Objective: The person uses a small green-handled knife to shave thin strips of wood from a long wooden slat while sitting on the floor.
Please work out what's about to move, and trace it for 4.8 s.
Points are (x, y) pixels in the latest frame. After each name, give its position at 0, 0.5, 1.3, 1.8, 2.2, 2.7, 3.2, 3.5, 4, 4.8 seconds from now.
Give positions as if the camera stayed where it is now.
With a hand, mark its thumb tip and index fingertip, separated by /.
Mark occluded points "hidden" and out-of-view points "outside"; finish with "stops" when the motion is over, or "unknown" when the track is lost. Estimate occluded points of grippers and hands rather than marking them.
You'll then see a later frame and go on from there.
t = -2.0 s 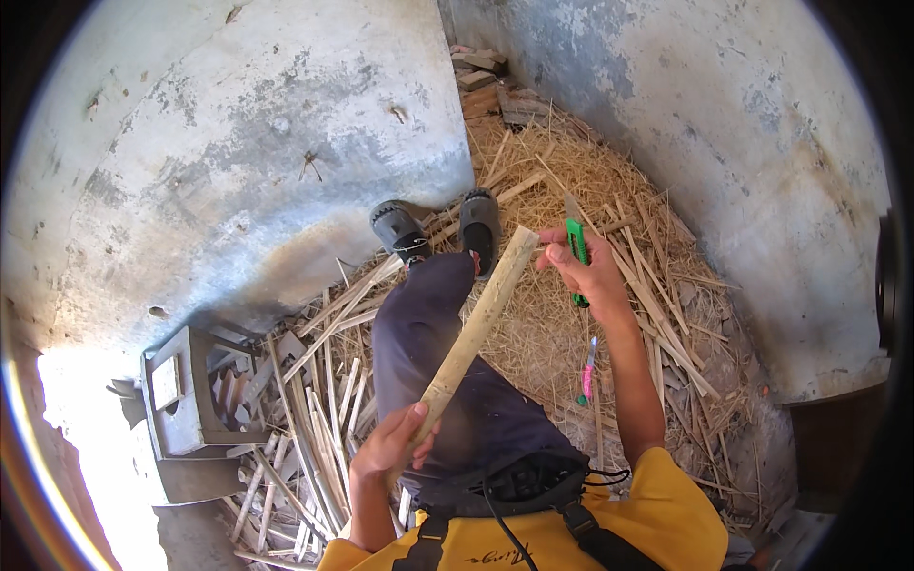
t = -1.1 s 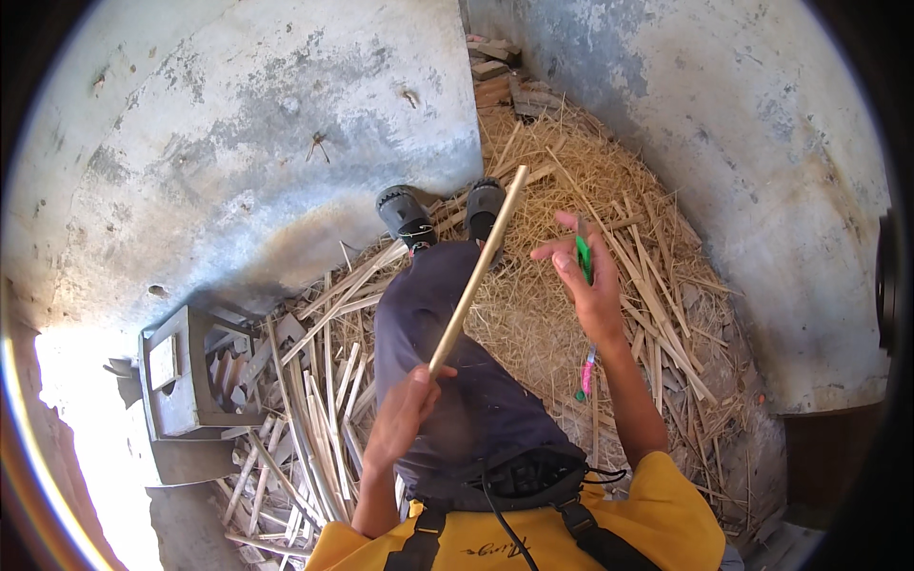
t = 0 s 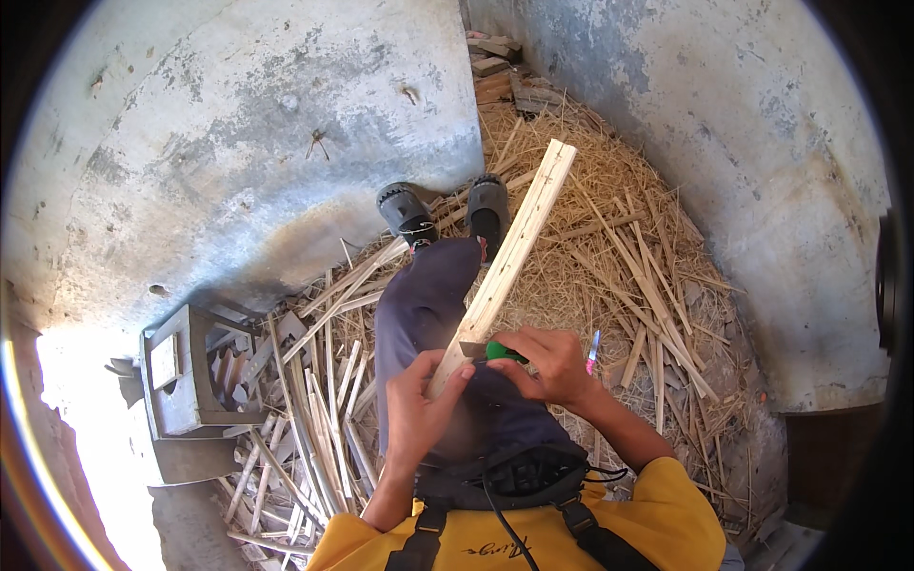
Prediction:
long wooden slat: (491, 293) (488, 295) (476, 301) (485, 300) (481, 329) (458, 348) (463, 306) (470, 300) (472, 299) (454, 320)
green-handled utility knife: (503, 353) (505, 348) (509, 347) (504, 353) (563, 263) (538, 296) (512, 328) (496, 345) (504, 333) (552, 278)
left hand: (466, 366)/(459, 358) (466, 373)/(455, 368) (455, 374)/(439, 371) (460, 380)/(457, 375) (455, 392)/(450, 388) (443, 405)/(431, 399) (453, 367)/(433, 364) (458, 365)/(437, 360) (456, 368)/(439, 364) (443, 379)/(426, 378)
right hand: (490, 366)/(495, 342) (496, 357)/(502, 333) (496, 356)/(504, 333) (488, 364)/(502, 345) (537, 282)/(544, 271) (603, 209)/(605, 216) (503, 336)/(511, 315) (485, 360)/(494, 337) (490, 346)/(500, 326) (541, 281)/(540, 274)

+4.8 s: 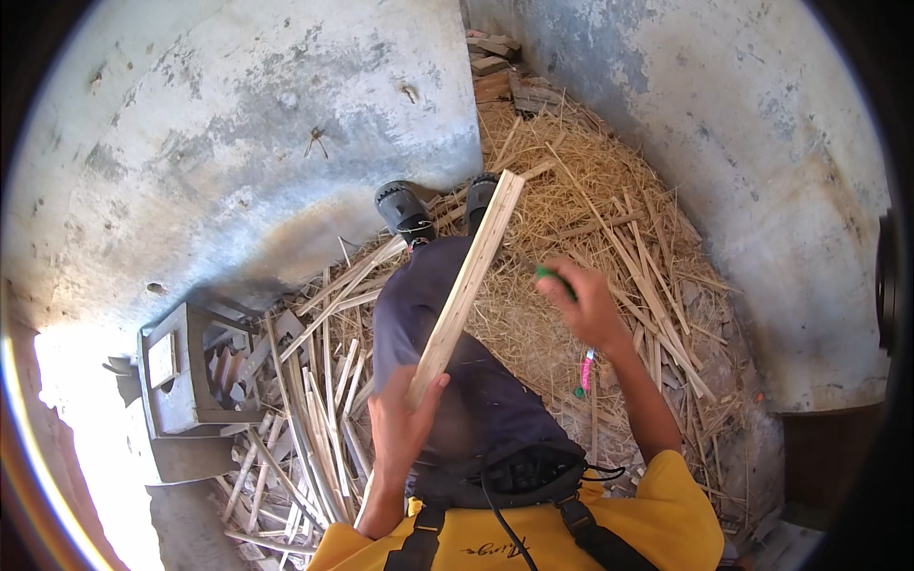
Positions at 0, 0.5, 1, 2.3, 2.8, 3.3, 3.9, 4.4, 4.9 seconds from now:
long wooden slat: (453, 318) (463, 300) (466, 297) (469, 334) (456, 308) (461, 310) (458, 319) (466, 305) (463, 311)
green-handled utility knife: (551, 277) (494, 346) (501, 333) (566, 251) (490, 353) (493, 347) (555, 294) (498, 344) (502, 320)
left hand: (442, 377)/(424, 376) (456, 368)/(432, 363) (454, 370)/(432, 367) (456, 391)/(436, 386) (449, 375)/(427, 374) (453, 373)/(428, 370) (449, 382)/(428, 380) (458, 375)/(430, 372) (454, 376)/(429, 374)
right hand: (540, 279)/(539, 272) (483, 363)/(490, 338) (510, 328)/(517, 306) (554, 267)/(557, 259) (478, 367)/(486, 344) (479, 362)/(486, 340) (540, 301)/(544, 288) (483, 359)/(493, 336) (497, 322)/(507, 303)

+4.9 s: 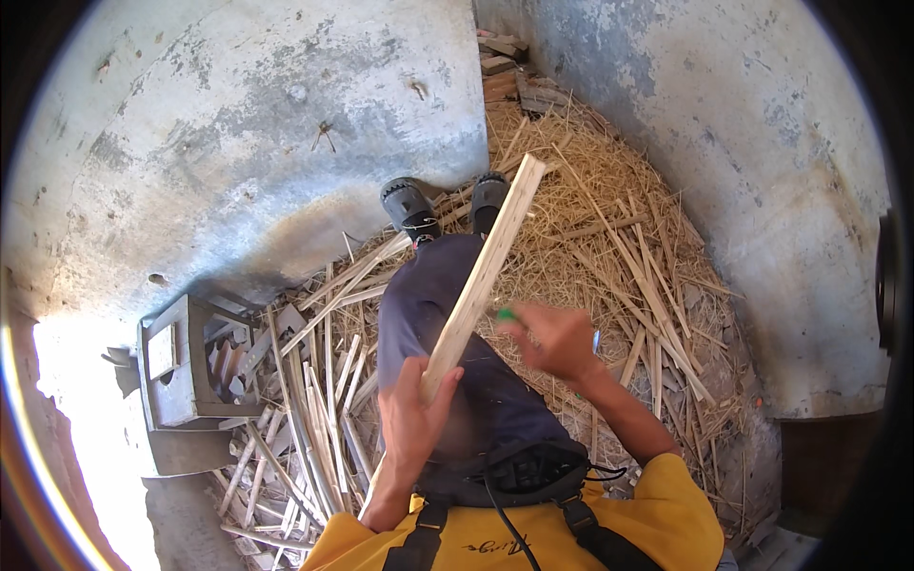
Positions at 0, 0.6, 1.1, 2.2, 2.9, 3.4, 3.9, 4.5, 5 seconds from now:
long wooden slat: (470, 307) (450, 344) (463, 331) (451, 335) (483, 324) (487, 318) (491, 304) (487, 301) (485, 299)
green-handled utility knife: (508, 317) (600, 218) (559, 247) (611, 226) (560, 265) (568, 261) (498, 350) (498, 348) (501, 341)
left hand: (459, 372)/(433, 370) (442, 398)/(426, 394) (448, 390)/(432, 389) (440, 391)/(427, 391) (466, 387)/(449, 380) (452, 361)/(474, 378) (463, 355)/(473, 367) (467, 361)/(465, 365) (463, 358)/(460, 358)
right hand: (503, 319)/(514, 300) (589, 217)/(588, 218) (527, 255)/(523, 242) (583, 224)/(588, 206) (527, 263)/(522, 263) (543, 256)/(537, 250) (495, 362)/(494, 342) (492, 362)/(490, 338) (491, 358)/(489, 332)

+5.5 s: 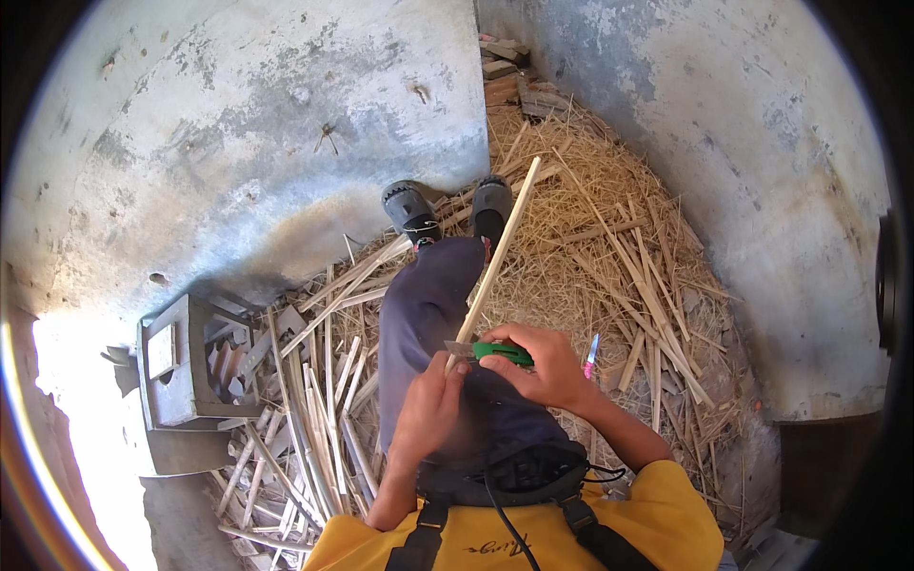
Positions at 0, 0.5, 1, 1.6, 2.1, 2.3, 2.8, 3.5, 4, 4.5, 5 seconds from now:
long wooden slat: (477, 305) (490, 304) (486, 301) (476, 311) (474, 353) (446, 334) (475, 309) (473, 310) (471, 310) (466, 352) (458, 336)
green-handled utility knife: (494, 351) (529, 322) (502, 344) (513, 314) (640, 209) (618, 221) (504, 319) (496, 334) (497, 324) (539, 279) (574, 239)
left hand: (460, 364)/(460, 367) (463, 370)/(474, 385) (467, 367)/(463, 373) (458, 371)/(451, 374) (447, 409)/(440, 410) (431, 392)/(429, 396) (451, 358)/(464, 379) (456, 356)/(460, 373) (453, 357)/(456, 375) (444, 399)/(446, 411) (435, 376)/(447, 404)
right hand: (486, 357)/(483, 339) (516, 329)/(518, 313) (492, 360)/(498, 333) (505, 325)/(514, 302) (612, 197)/(615, 203) (618, 201)/(607, 211) (501, 327)/(504, 304) (487, 351)/(485, 329) (488, 339)/(487, 318) (580, 209)/(582, 207) (563, 225)/(551, 219)

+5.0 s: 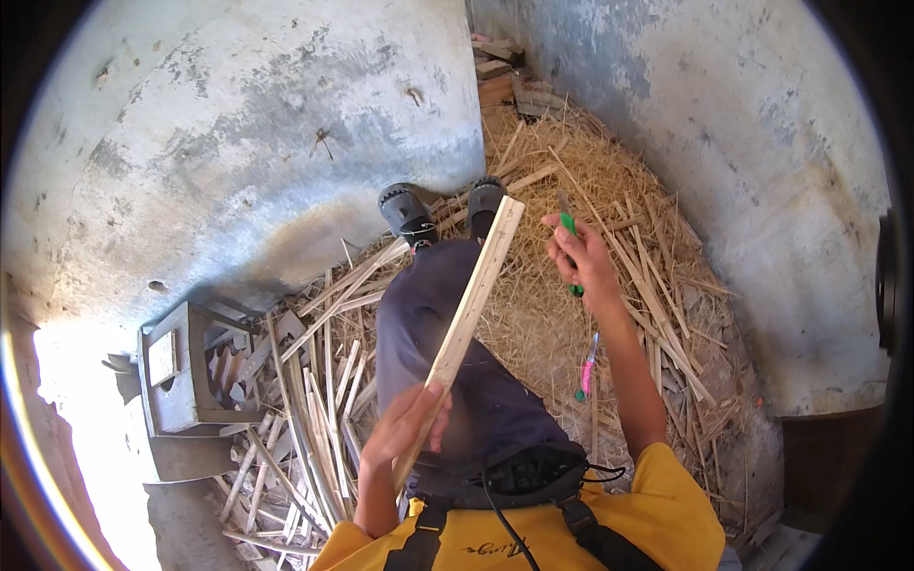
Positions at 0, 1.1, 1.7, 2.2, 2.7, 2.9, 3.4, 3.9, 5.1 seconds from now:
long wooden slat: (456, 340) (467, 317) (468, 319) (468, 320) (470, 317) (470, 316) (468, 321) (468, 336) (469, 349)
green-handled utility knife: (570, 240) (489, 341) (488, 339) (491, 336) (493, 330) (493, 328) (497, 320) (512, 294) (577, 244)
left hand: (433, 380)/(446, 408) (450, 355)/(457, 378) (452, 355)/(458, 381) (451, 356)/(456, 385) (452, 354)/(455, 383) (452, 357)/(454, 384) (449, 363)/(452, 388) (447, 378)/(451, 399) (439, 382)/(451, 410)
right hand: (558, 226)/(546, 221) (482, 353)/(487, 334) (487, 352)/(487, 332) (489, 348)/(489, 329) (490, 342)/(491, 325) (491, 340)/(492, 323) (495, 332)/(496, 315) (510, 302)/(515, 286) (543, 240)/(538, 228)

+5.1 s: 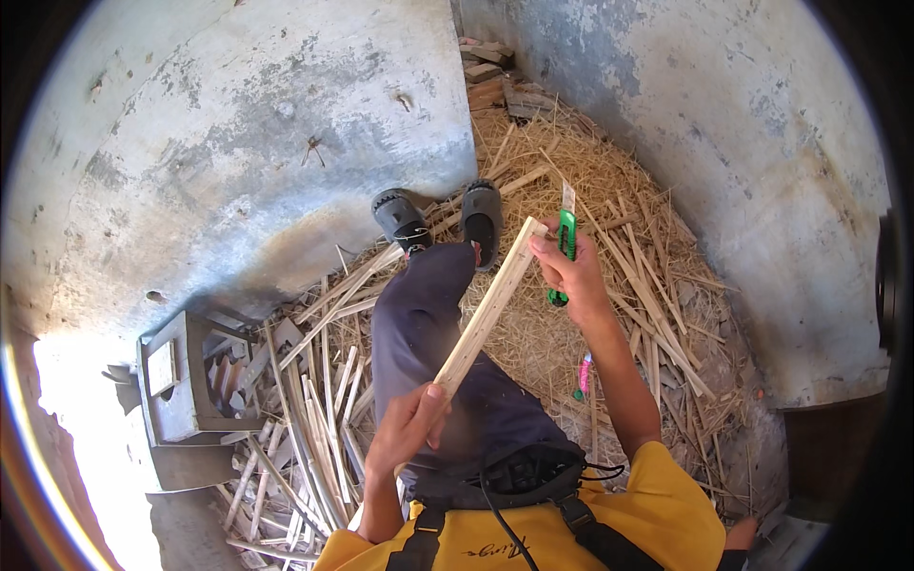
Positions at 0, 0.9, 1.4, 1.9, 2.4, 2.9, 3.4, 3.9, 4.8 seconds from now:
long wooden slat: (463, 351) (464, 348) (458, 332) (463, 332) (466, 330) (470, 334) (468, 340) (464, 342) (455, 363)
green-handled utility knife: (567, 243) (568, 241) (494, 330) (486, 342) (489, 340) (509, 314) (517, 300) (518, 289) (546, 255)
left hand: (434, 384)/(447, 412) (429, 378)/(451, 404) (429, 367)/(449, 396) (434, 367)/(453, 396) (439, 366)/(455, 393) (439, 372)/(453, 397) (438, 379)/(449, 400) (435, 379)/(446, 401) (437, 389)/(444, 408)
right hand: (533, 240)/(528, 229) (546, 243)/(548, 220) (493, 340)/(494, 321) (484, 355)/(483, 341) (489, 353)/(486, 341) (507, 326)/(507, 316) (516, 308)/(517, 300) (516, 299)/(517, 288) (541, 255)/(542, 245)

